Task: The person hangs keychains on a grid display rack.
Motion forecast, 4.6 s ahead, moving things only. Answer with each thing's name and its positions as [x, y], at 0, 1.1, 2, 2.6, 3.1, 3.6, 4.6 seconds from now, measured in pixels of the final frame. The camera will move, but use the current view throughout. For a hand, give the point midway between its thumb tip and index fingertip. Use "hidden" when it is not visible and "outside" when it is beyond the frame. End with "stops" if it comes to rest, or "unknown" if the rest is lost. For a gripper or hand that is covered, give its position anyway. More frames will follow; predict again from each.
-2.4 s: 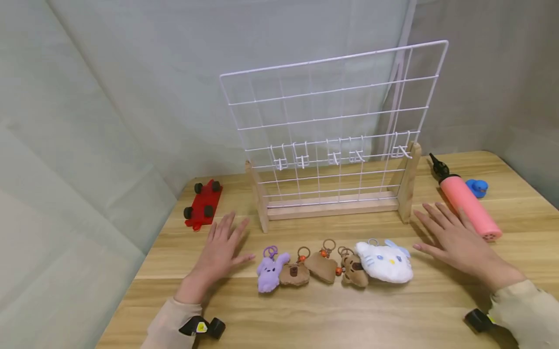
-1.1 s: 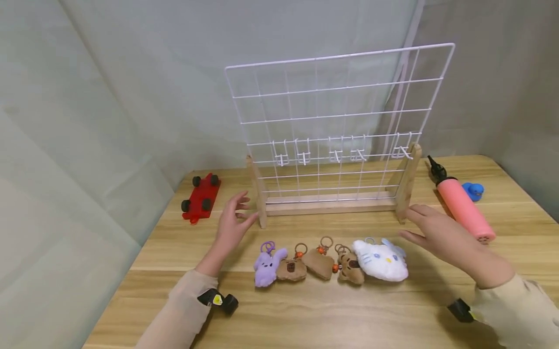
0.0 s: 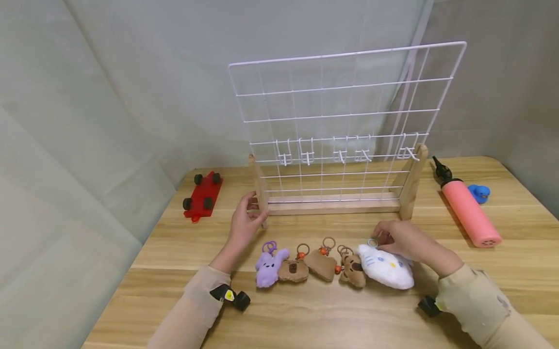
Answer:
white cat plush keychain: [386, 268] [388, 271] [389, 271] [388, 271] [388, 271] [388, 274] [395, 238]
right hand: [367, 245] [369, 247] [372, 250] [374, 249] [379, 241] [383, 237] [400, 218]

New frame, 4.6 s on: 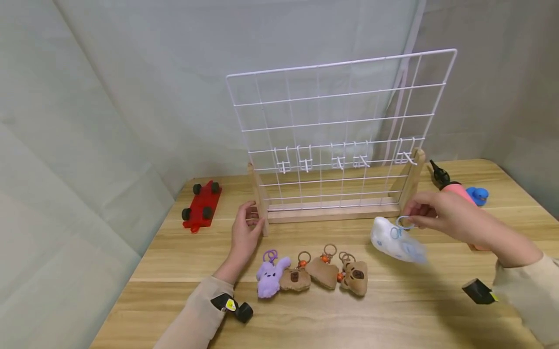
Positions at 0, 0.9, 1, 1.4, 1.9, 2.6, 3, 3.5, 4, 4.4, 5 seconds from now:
white cat plush keychain: [396, 242] [407, 215] [408, 212] [403, 198] [401, 197] [398, 194] stops
right hand: [400, 222] [415, 184] [415, 181] [413, 167] [412, 165] [409, 164] [411, 164] [416, 166] [403, 187] [388, 203] [361, 229]

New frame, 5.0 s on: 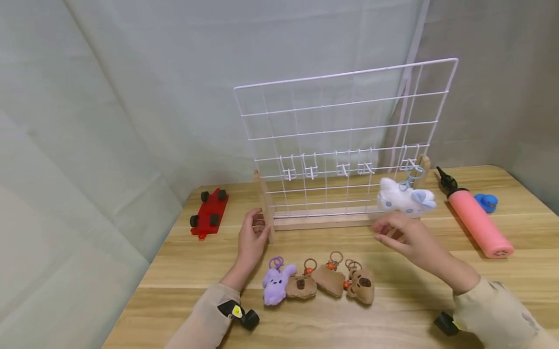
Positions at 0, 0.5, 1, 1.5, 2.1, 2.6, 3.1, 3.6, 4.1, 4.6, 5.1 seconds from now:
brown capybara plush keychain: [362, 286] [362, 286] [362, 286] [361, 288] [361, 289] [361, 289] [362, 290] [362, 290] [364, 291] [364, 267] [367, 253]
right hand: [367, 235] [353, 251] [349, 262] [349, 266] [350, 268] [351, 269] [351, 268] [353, 262] [357, 256] [361, 245] [363, 228]

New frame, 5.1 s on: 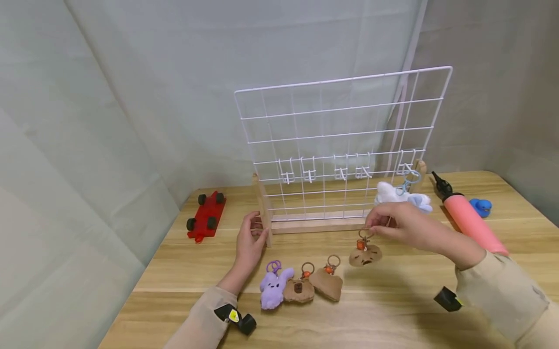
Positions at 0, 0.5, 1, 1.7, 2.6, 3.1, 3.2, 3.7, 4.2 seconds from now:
brown capybara plush keychain: [365, 256] [366, 238] [368, 220] [367, 205] [365, 204] stops
right hand: [360, 231] [365, 210] [367, 189] [366, 178] [364, 177] [367, 175] [367, 175] [365, 184] [361, 208]

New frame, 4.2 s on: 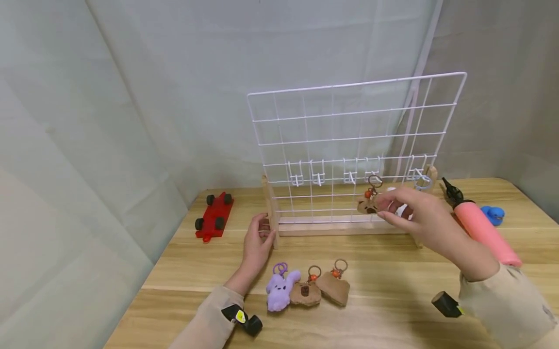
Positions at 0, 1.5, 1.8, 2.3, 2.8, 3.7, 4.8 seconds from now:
right hand: [370, 212] [340, 253] [335, 260] [331, 264] [332, 266] [334, 267] [338, 259]

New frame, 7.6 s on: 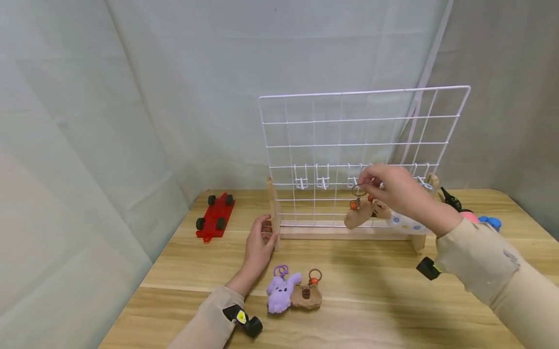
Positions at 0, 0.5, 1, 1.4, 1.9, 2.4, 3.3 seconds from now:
right hand: [352, 188] [350, 185] [350, 186] [350, 186] [353, 183] [350, 195] [326, 237]

